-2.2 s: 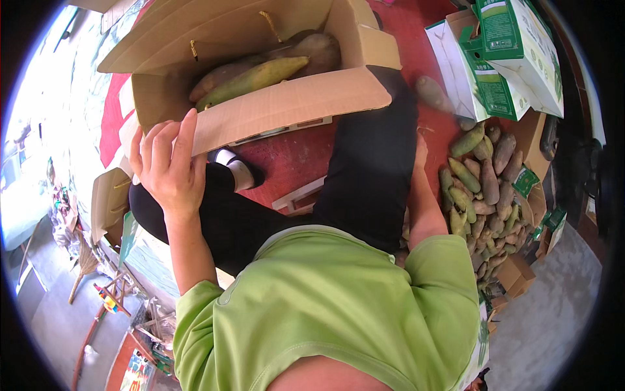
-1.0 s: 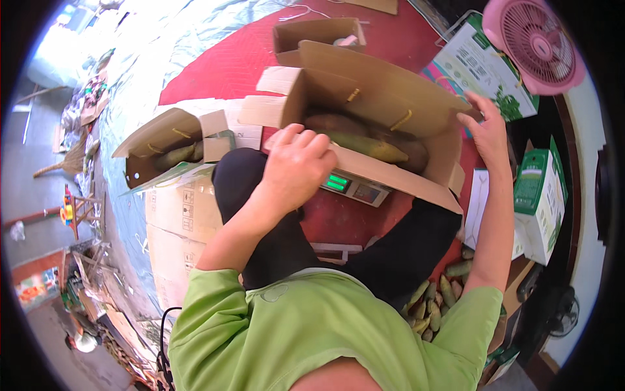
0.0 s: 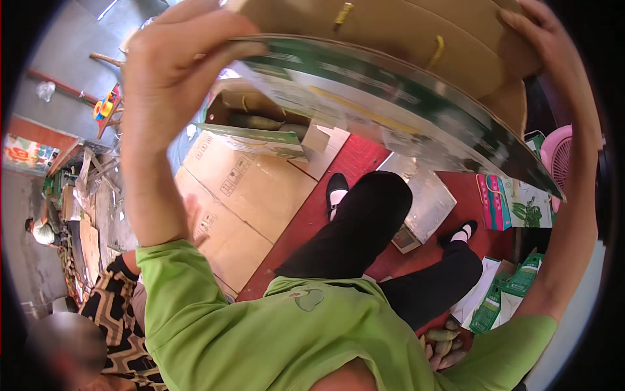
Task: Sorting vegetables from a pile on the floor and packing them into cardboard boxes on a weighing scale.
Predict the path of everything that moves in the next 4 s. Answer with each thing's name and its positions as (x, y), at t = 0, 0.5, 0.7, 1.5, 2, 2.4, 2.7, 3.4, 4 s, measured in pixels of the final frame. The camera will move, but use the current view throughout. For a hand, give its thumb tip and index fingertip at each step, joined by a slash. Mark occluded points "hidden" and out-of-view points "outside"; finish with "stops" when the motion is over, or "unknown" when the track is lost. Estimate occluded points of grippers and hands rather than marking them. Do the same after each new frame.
cardboard radish box with brown flaps: (391, 83) (194, 167) (209, 194) (237, 220) hidden hidden hidden hidden hidden
cardboard radish box with green flaps: (539, 297) (539, 297) (539, 297) (539, 297) (539, 297) (539, 297) (544, 302) (539, 308) (534, 315)
left hand: (242, 48)/(248, 36) (104, 188)/(104, 179) (145, 209)/(146, 211) (224, 160)/(231, 151) (423, 220)/(428, 218) (420, 223)/(422, 222) (424, 221)/(426, 218) (413, 216)/(413, 214) (409, 218)/(410, 214)
right hand: (507, 9)/(503, 13) (229, 93)/(238, 73) (226, 164)/(232, 158) (397, 133)/(395, 129) (520, 235)/(529, 237) (535, 240)/(546, 250) (528, 266)/(534, 282) (541, 248)/(546, 259) (553, 249)/(551, 266)

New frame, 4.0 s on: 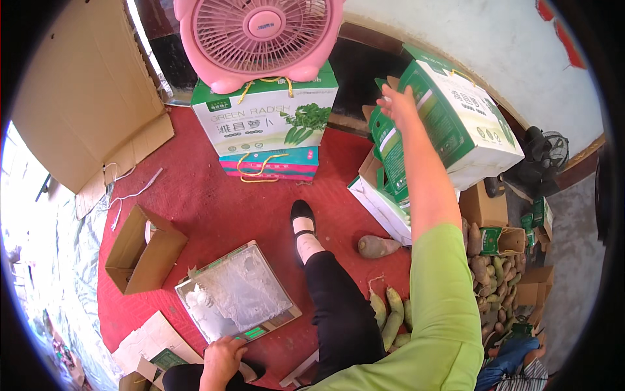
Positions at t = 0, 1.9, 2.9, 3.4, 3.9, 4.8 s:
cardboard radish box with green flaps: (459, 122) (176, 366) (227, 367) (237, 355) (221, 353) (205, 372)
plump brown radish: hidden hidden (342, 282) (342, 282) (335, 288) (303, 314)
left hand: (245, 350)/(243, 345) (198, 385)/(196, 385) (198, 380)/(200, 368) (198, 382)/(199, 369) (206, 386)/(205, 373) (217, 380)/(216, 372)
right hand: (383, 86)/(406, 89) (256, 289)/(266, 304) (365, 276)/(367, 268) (343, 291)/(351, 271) (336, 272)/(338, 264) (326, 330)/(316, 271)

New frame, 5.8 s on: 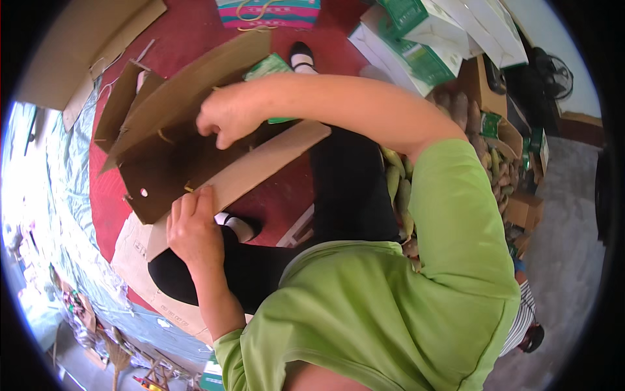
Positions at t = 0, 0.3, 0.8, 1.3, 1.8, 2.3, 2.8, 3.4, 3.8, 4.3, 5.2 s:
cardboard radish box with green flaps: (205, 142) (213, 134) (211, 130) (214, 134) (209, 138) (203, 144) (195, 144) (212, 137) (213, 127) (212, 127) (204, 141)
long dark green radish: hidden hidden hidden (385, 180) (382, 111) (309, 12) (185, 149) (202, 141) stops
green radish: hidden hidden hidden hidden hidden hidden hidden hidden hidden (379, 207) (373, 55)
left hand: (205, 202)/(208, 190) (199, 211)/(202, 188) (196, 213)/(198, 187) (197, 212)/(201, 188) (205, 204)/(207, 189) (208, 202)/(209, 192) (212, 200)/(211, 193) (201, 205)/(206, 187) (198, 212)/(202, 186) (195, 211)/(198, 187) (204, 205)/(208, 188)
right hand: (227, 141)/(215, 130) (332, 75)/(324, 58) (387, 168)/(397, 162) (380, 180)/(396, 171) (376, 124)/(392, 112) outside (186, 152)/(167, 146) (298, 41)/(290, 21) (376, 144)/(380, 139) (379, 192)/(392, 197) (376, 88)/(386, 54)

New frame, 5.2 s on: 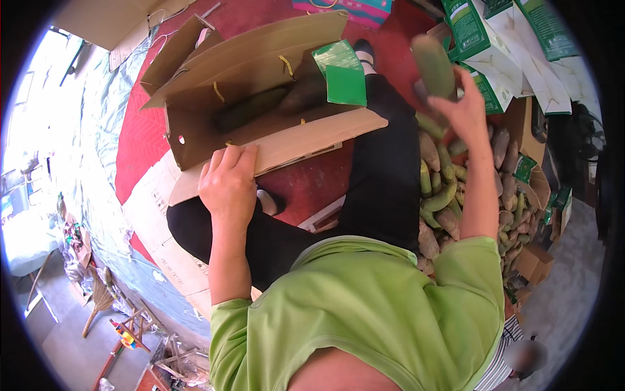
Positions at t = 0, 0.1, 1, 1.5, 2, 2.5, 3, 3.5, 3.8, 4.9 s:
cardboard radish box with green flaps: (262, 103) (261, 103) (269, 114) (274, 93) (270, 98) (268, 98) (259, 99) (256, 97) (266, 102) (267, 91)
green radish: (435, 68) (416, 33) (256, 130) stops
green radish with long root: (407, 172) (407, 172) (407, 172) (407, 172) (407, 172) (416, 162) (442, 55) (250, 98) (275, 116) (275, 116)
left hand: (245, 164)/(254, 148) (245, 164)/(253, 148) (242, 162)/(251, 144) (234, 170)/(247, 144) (233, 168)/(244, 146) (240, 168)/(250, 147) (245, 163)/(252, 150) (243, 165)/(252, 147) (238, 166)/(249, 146) (230, 168)/(239, 145)
right hand: (433, 99)/(448, 70) (419, 74)/(432, 27) (247, 91)/(236, 69) (418, 142)/(423, 141) (395, 181)/(413, 174) (404, 180)/(418, 172) (428, 84)/(446, 56) (290, 104)/(278, 73) (360, 65)/(361, 45) (437, 197)/(453, 196)

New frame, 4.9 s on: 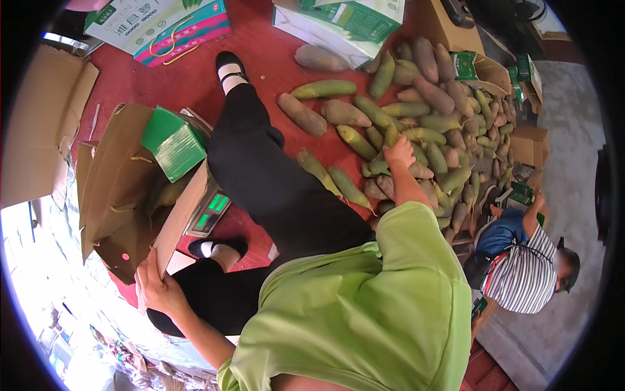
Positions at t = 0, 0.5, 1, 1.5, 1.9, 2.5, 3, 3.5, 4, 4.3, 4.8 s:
cardboard radish box with green flaps: (145, 191) (144, 195) (141, 208) (138, 214) (143, 214) (147, 196) (145, 198) (148, 201) (140, 212) (137, 217) (130, 227)
stout green radish: (393, 137) (388, 132) (345, 85) (115, 135) (153, 174) (168, 174) stops
long brown radish: (303, 114) (303, 114) (303, 114) (303, 114) (303, 114) (303, 114) (303, 114) (318, 109) (313, 81) (207, 61) (140, 207)
right hand: (385, 149)/(401, 138) (379, 146)/(395, 139) (339, 112)/(346, 83) (121, 185)/(72, 155) (138, 173)/(113, 160) (343, 116)/(344, 106) (312, 126)/(315, 110) (304, 123)/(314, 107) (320, 109)/(321, 82) (249, 92)/(214, 41) (153, 206)/(130, 199)

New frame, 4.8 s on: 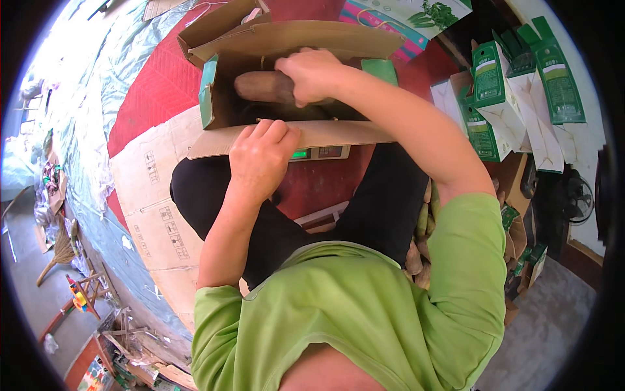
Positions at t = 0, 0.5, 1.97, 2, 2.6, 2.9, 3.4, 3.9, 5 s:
cardboard radish box with green flaps: (293, 88) (300, 92) (316, 88) (317, 89) (319, 95) (325, 100) (309, 90) (298, 89) (295, 108)
pale green radish: hidden hidden hidden hidden hidden hidden (448, 145) (359, 46) (294, 122)
left hand: (285, 143)/(293, 132) (273, 135)/(281, 122) (263, 125)/(258, 110) (264, 126)/(258, 110) (281, 127)/(262, 113) (286, 130)/(265, 112) (297, 147)/(272, 133) (294, 147)/(273, 133) (291, 135)/(277, 119)
right hand: (302, 99)/(284, 73) (369, 63)/(365, 45) (397, 227)/(402, 224) (399, 224)/(406, 221) (395, 209)/(408, 199) (394, 209)/(403, 197) (439, 151)/(449, 138) (354, 74)/(351, 34) (432, 145)/(432, 139)

